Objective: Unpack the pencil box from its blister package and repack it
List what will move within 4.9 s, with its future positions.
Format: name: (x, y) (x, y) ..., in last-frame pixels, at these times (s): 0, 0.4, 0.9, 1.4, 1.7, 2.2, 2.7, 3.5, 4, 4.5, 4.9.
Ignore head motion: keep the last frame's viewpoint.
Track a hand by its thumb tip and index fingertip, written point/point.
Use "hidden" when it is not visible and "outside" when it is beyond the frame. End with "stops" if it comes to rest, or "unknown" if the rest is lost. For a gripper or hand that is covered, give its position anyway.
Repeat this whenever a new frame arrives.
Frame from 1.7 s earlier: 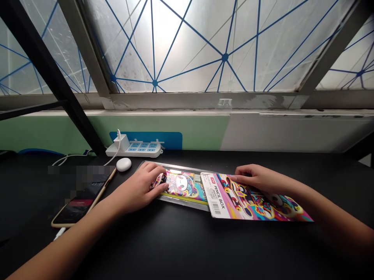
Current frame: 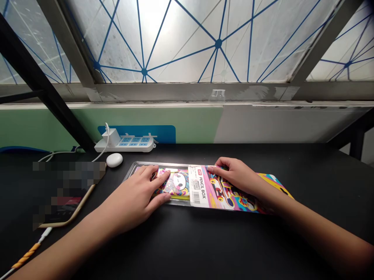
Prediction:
colorful printed backing card: (237, 191) (248, 188) (236, 193) (193, 190) (193, 190) (195, 197) (195, 178) (197, 192) (192, 207) (196, 203) (193, 190)
clear plastic blister tray: (172, 184) (180, 188) (179, 190) hidden hidden hidden (194, 162) (193, 179) (190, 189) (194, 186) (193, 187)
green cartoon pencil box: (172, 184) (180, 187) (175, 189) hidden hidden hidden (194, 162) (192, 178) (190, 188) stops
left hand: (167, 192)/(170, 174) (133, 155)/(144, 142) (124, 157)/(142, 143) (144, 160)/(143, 147) (151, 167)/(150, 152) (154, 163)/(153, 158) (141, 157)/(140, 150) (156, 184)/(164, 162) (153, 204)/(167, 176) (150, 200)/(173, 174) (159, 180)/(161, 152)
right hand: (208, 169)/(216, 175) (222, 171)/(232, 174) (206, 173)/(210, 172) (146, 175)/(155, 164) (208, 173)/(209, 169) (215, 180)/(220, 184) (232, 172)/(241, 171) (238, 193)/(232, 178) (223, 211)/(210, 177) (222, 179)/(217, 164) (219, 178)/(221, 165)

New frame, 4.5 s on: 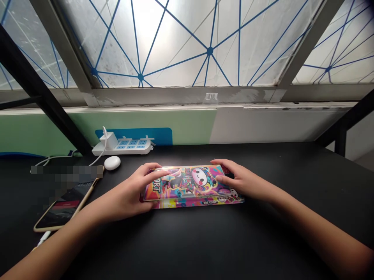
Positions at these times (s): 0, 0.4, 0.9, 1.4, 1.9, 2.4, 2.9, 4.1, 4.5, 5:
colorful printed backing card: (192, 201) (189, 188) (187, 163) (182, 177) (182, 178) (198, 179) (191, 178) (234, 176) (230, 176) (230, 176)
clear plastic blister tray: (190, 185) (188, 185) (185, 173) hidden hidden hidden hidden (171, 174) (172, 175) (164, 175)
green cartoon pencil box: (188, 184) (186, 185) (185, 171) hidden hidden hidden hidden (166, 173) (169, 175) (164, 175)
left hand: (148, 200)/(170, 174) (156, 180)/(157, 153) (158, 179)/(154, 155) (157, 193)/(163, 189) (138, 168)/(142, 158) (152, 169)/(148, 156) (148, 166)/(145, 156) (134, 163)/(133, 157) (147, 168)/(150, 158) (178, 185)/(176, 164)
right hand: (216, 178)/(211, 163) (213, 176)/(215, 164) (219, 175)/(221, 153) (208, 196)/(198, 185) (206, 197)/(193, 178) (174, 200)/(169, 176) (148, 200)/(148, 173) (208, 183)/(191, 168) (200, 188)/(187, 170) (203, 185)/(187, 175)

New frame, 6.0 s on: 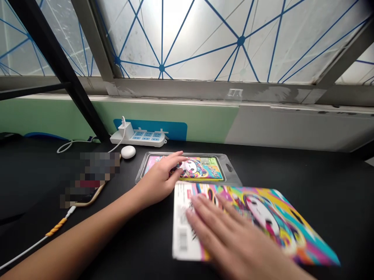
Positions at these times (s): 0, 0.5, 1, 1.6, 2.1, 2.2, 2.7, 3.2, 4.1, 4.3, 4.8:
colorful printed backing card: (248, 223) (206, 206) (205, 205) (197, 198) stops
clear plastic blister tray: (187, 169) (192, 169) (196, 169) (193, 165) (193, 167) (192, 167) (191, 166) (189, 167) (188, 162) stops
green cartoon pencil box: (184, 168) (189, 168) (193, 168) (190, 165) (190, 166) (189, 165) (189, 165) (188, 164) (200, 202) (200, 201) (206, 208)
left hand: (183, 167)/(189, 161) (183, 172)/(184, 161) (190, 175)/(187, 159) (184, 170)/(184, 157) (184, 170)/(183, 157) (182, 170)/(183, 157) (184, 170)/(183, 157) (172, 163)/(171, 144) (155, 221)/(161, 185) (155, 217)/(160, 180) (156, 222)/(158, 173)
right hand: (207, 242)/(188, 217) (165, 228)/(154, 203) (163, 230)/(160, 217) (161, 211)/(158, 216) (169, 205)/(166, 210) (179, 179)/(180, 185) (205, 174)/(204, 160) (205, 174)/(209, 159) (236, 225)/(230, 209) (237, 222)/(232, 190) (249, 188)/(242, 199)

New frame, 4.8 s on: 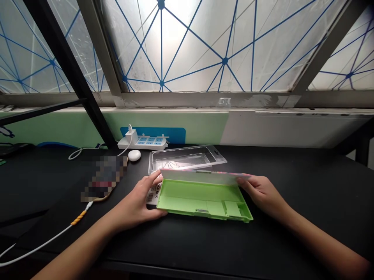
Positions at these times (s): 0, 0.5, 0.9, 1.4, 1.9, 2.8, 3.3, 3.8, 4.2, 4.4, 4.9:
green cartoon pencil box: (203, 197) (205, 195) (204, 191) (204, 189) (197, 190) (202, 190) (203, 189) (199, 168) (184, 155) (186, 158) (184, 159)
left hand: (162, 210)/(162, 170) (164, 203)/(160, 169) (162, 192)/(164, 180) (167, 192)/(166, 191) (167, 204)/(163, 170) (166, 202)/(165, 173) (155, 185)/(163, 171) (171, 184)/(161, 155) (168, 162)/(159, 144) (168, 164)/(161, 151) (177, 172)/(175, 154)
right hand: (238, 178)/(234, 189) (250, 181)/(231, 181) (238, 208)/(231, 183) (229, 179)/(225, 180) (198, 180)/(198, 178) unknown

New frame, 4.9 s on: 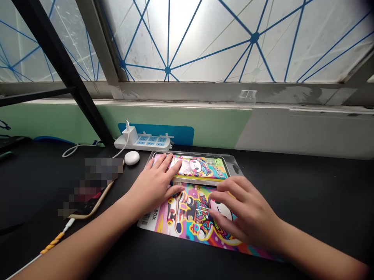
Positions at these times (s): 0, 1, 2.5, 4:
colorful printed backing card: (207, 216) (227, 249) (294, 214) (286, 221)
clear plastic blister tray: (194, 169) (197, 168) (213, 196) (219, 215)
green cartoon pencil box: (192, 168) (186, 164) (195, 192) (201, 204)
left hand: (183, 185)/(180, 161) (174, 166)/(175, 164) (184, 194)/(193, 181) (153, 159)/(171, 154)
right hand: (213, 209)/(209, 200) (227, 210)/(233, 207) (259, 186)/(275, 193) (248, 193)/(245, 182)

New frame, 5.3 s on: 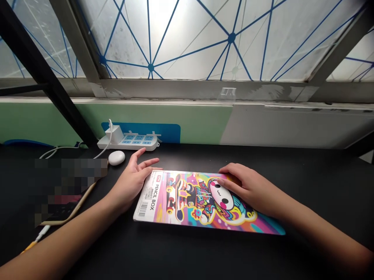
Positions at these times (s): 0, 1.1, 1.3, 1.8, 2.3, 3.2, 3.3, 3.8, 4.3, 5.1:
colorful printed backing card: (206, 200) (202, 180) (197, 182) (194, 219) (193, 213) (195, 176) (196, 180) (196, 185) (202, 183) (214, 185)
clear plastic blister tray: hidden (201, 162) (195, 166) (192, 200) (191, 195) (194, 190) (194, 196) hidden hidden hidden
green cartoon pencil box: hidden (201, 162) (195, 166) (192, 199) (191, 194) (194, 189) (194, 195) hidden hidden hidden
left hand: (156, 166)/(146, 150) (147, 155)/(160, 154) (138, 153)/(161, 156) (167, 218)/(181, 183) (154, 207)/(182, 180) (164, 191)/(169, 179) (166, 193)/(170, 186) (168, 193)/(173, 180) (156, 170)/(160, 163) (160, 169)/(155, 167)
right hand: (219, 178)/(219, 179) (229, 174)/(246, 171) (228, 179)/(244, 178) (215, 212)/(213, 215) (213, 211)/(209, 175) (227, 192)/(219, 185) (227, 192)/(216, 186) (211, 206)/(203, 188) (212, 206)/(204, 184) (210, 208)/(195, 183)

